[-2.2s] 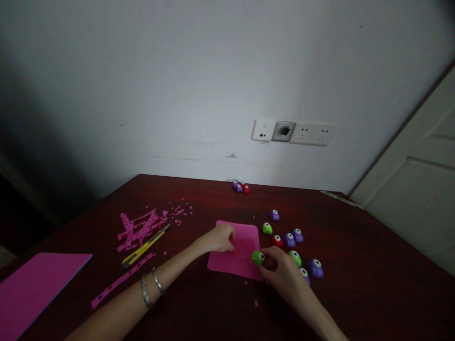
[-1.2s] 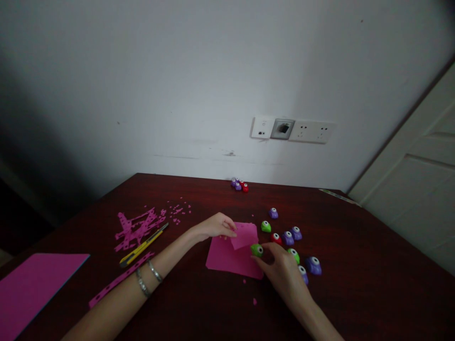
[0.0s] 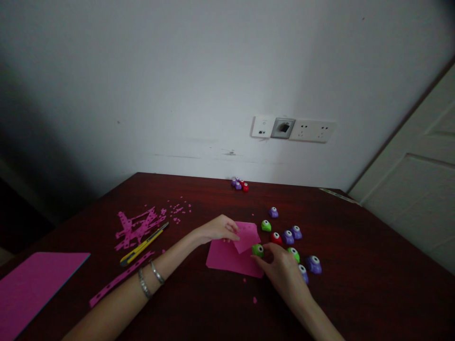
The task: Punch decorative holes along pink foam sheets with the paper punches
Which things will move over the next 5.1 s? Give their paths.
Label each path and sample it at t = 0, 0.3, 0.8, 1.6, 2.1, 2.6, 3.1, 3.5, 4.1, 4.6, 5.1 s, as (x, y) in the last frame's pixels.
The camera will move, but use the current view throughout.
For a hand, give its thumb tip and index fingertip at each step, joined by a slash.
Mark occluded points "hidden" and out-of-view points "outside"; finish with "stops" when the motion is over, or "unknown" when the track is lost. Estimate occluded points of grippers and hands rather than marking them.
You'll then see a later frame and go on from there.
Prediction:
green paper punch: (257, 250) (255, 252) (256, 252) (251, 256) (250, 257) (250, 258) (248, 257) (244, 258) stops
small pink foam piece: (245, 238) (245, 239) (245, 242) (243, 251) (241, 251) (242, 251) (242, 251) (240, 250) (240, 249) (239, 249) hidden
left hand: (241, 242)/(240, 237) (240, 245)/(240, 241) (241, 247)/(242, 241) (239, 252)/(249, 243) (240, 248)/(245, 237) unknown
right hand: (257, 254)/(259, 253) (254, 257)/(257, 254) (254, 254)/(257, 255) (250, 263)/(256, 265) (255, 266)/(251, 257) (256, 268)/(250, 261) (255, 266)/(251, 262) (249, 267)/(243, 261) (249, 267)/(242, 259) (248, 247)/(257, 261) (241, 252)/(256, 268)

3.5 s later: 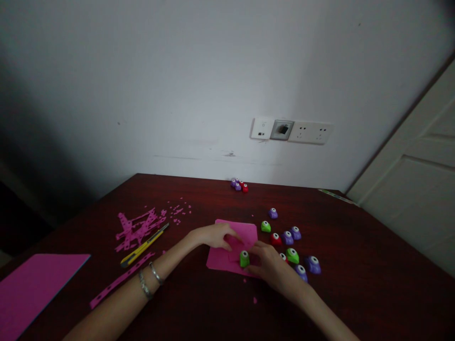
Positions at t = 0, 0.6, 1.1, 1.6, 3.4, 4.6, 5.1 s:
green paper punch: (245, 259) (244, 258) (244, 258) (244, 260) (244, 261) (244, 259) (264, 232)
left hand: (232, 252)/(245, 243) (231, 252)/(247, 239) (241, 230)/(238, 235) (255, 249)/(238, 259) (256, 257)/(238, 266) (238, 252)/(234, 243) (239, 253)/(234, 243)
right hand: (250, 267)/(243, 261) (249, 268)/(243, 259) (248, 247)/(257, 261) (242, 252)/(256, 268) (241, 256)/(258, 267) (242, 262)/(249, 268) (262, 239)/(270, 250)

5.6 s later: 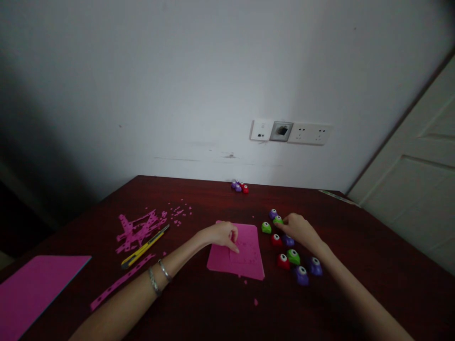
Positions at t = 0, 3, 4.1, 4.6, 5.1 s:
purple paper punch: (237, 188) hidden (241, 232) (245, 245) (255, 248)
right hand: (276, 222)/(284, 232) (311, 230)/(313, 240) (308, 229)/(306, 233) (244, 256)/(246, 253) (260, 256)/(256, 250)

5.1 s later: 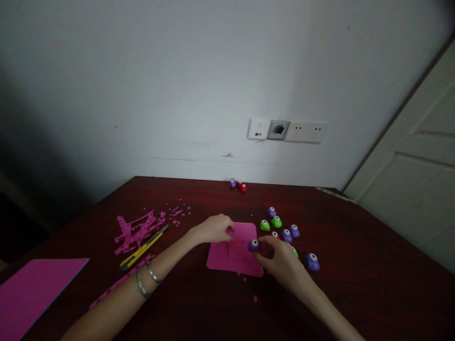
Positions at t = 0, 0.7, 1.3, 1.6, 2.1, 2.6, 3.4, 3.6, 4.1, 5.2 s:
small pink foam piece: (240, 250) (241, 248) (241, 249) (240, 241) (242, 234) (245, 233) (246, 235) (247, 236) (247, 241) (245, 248)
purple paper punch: (254, 245) (261, 244) (258, 248) (255, 251) (254, 249) (254, 247) (255, 247) (255, 248) (252, 252) (247, 258)
left hand: (233, 239)/(236, 235) (236, 253)/(232, 242) (235, 249)/(237, 243) (232, 237)/(233, 236) (235, 231)/(236, 229) (237, 230)/(239, 228) (240, 233)/(241, 231) (241, 234)/(241, 233) (242, 241)/(243, 238) (238, 246)/(242, 248)
right hand: (259, 254)/(255, 248) (264, 249)/(262, 248) (264, 255)/(257, 248) (258, 258)/(255, 253) (255, 255)/(255, 252) (254, 252)/(255, 251) (255, 252)/(257, 254) (255, 252)/(258, 256) (251, 257)/(257, 261) (251, 269)/(254, 264)

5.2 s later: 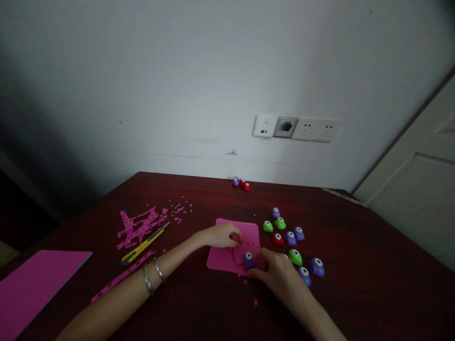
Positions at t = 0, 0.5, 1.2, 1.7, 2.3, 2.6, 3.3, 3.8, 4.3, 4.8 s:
small pink foam piece: (246, 249) (247, 249) (246, 249) (246, 248) (242, 254) (242, 254) (246, 249) (245, 244) (239, 235) (240, 232)
purple paper punch: (248, 260) (249, 261) (248, 261) (248, 259) (249, 261) (249, 261) (249, 261) (246, 257) (239, 245) (239, 245)
left hand: (239, 246)/(243, 248) (238, 244)/(244, 248) (238, 242)/(243, 248) (241, 234)/(241, 239) (253, 242)/(241, 256) (248, 245)/(236, 256) (233, 243)/(234, 240) (224, 228)/(233, 230) (223, 226)/(232, 226) (235, 221)/(229, 232)
right hand: (252, 271)/(255, 265) (253, 273)/(250, 260) (253, 275)/(251, 263) (252, 265)/(255, 261) (247, 250)/(262, 269) (249, 247)/(267, 271) (260, 274)/(254, 259) (251, 265)/(248, 257) (243, 252)/(241, 246) (239, 235)/(252, 248)

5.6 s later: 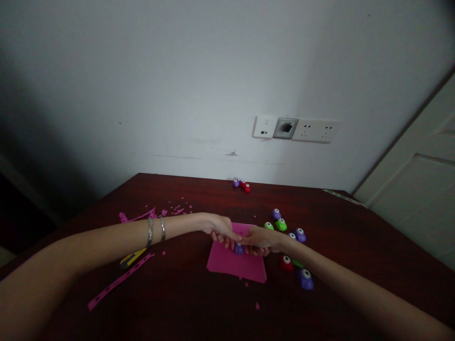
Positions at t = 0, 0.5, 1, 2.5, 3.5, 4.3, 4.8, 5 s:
purple paper punch: (240, 247) (239, 248) (240, 249) (262, 235) (289, 216) stops
left hand: (245, 244)/(233, 250) (246, 246)/(231, 247) (245, 246)/(231, 249) (237, 239)/(229, 231) (237, 238)/(229, 232) (237, 189)/(234, 189) unknown
right hand: (234, 240)/(248, 251) (231, 241)/(247, 250) (232, 239)/(248, 253) (261, 236)/(268, 246) (288, 210)/(297, 221) (309, 216)/(314, 229) stops

